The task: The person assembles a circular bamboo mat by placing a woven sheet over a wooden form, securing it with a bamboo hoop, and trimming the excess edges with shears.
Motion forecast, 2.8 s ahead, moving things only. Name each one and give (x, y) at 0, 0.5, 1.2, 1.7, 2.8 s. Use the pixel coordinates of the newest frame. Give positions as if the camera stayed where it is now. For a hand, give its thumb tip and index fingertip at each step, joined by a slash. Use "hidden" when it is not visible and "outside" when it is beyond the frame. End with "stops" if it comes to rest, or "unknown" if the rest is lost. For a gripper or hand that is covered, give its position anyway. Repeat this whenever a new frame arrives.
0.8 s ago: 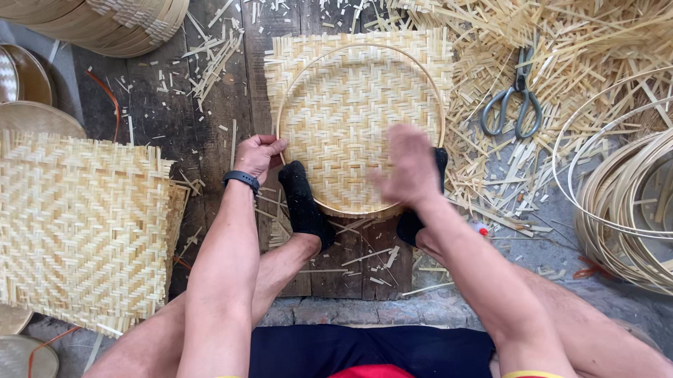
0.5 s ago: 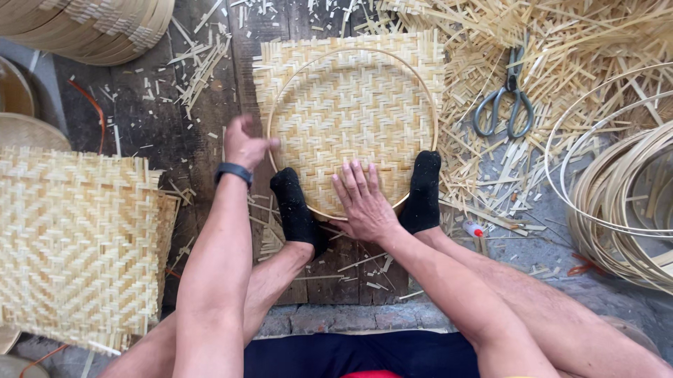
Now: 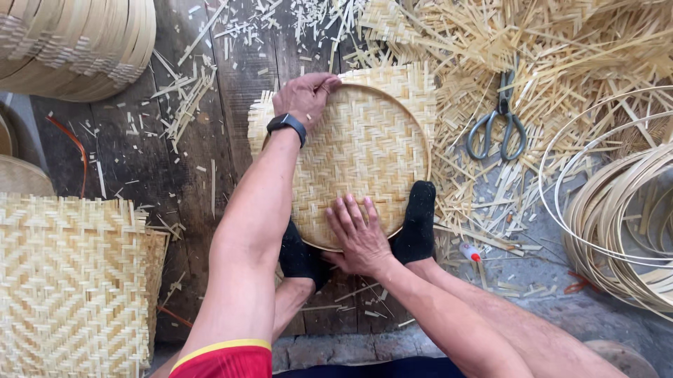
woven bamboo sheet: (351, 161) (347, 154) (350, 170) (348, 171) (343, 171)
left hand: (337, 80)/(334, 78) (339, 71)/(343, 69) (341, 80)/(331, 93) (336, 76)/(328, 94) (268, 110)/(269, 133)
right hand: (329, 252)/(331, 207) (344, 137)/(354, 115) (404, 97)/(406, 132) (354, 68)/(354, 72) (395, 86)/(392, 116)

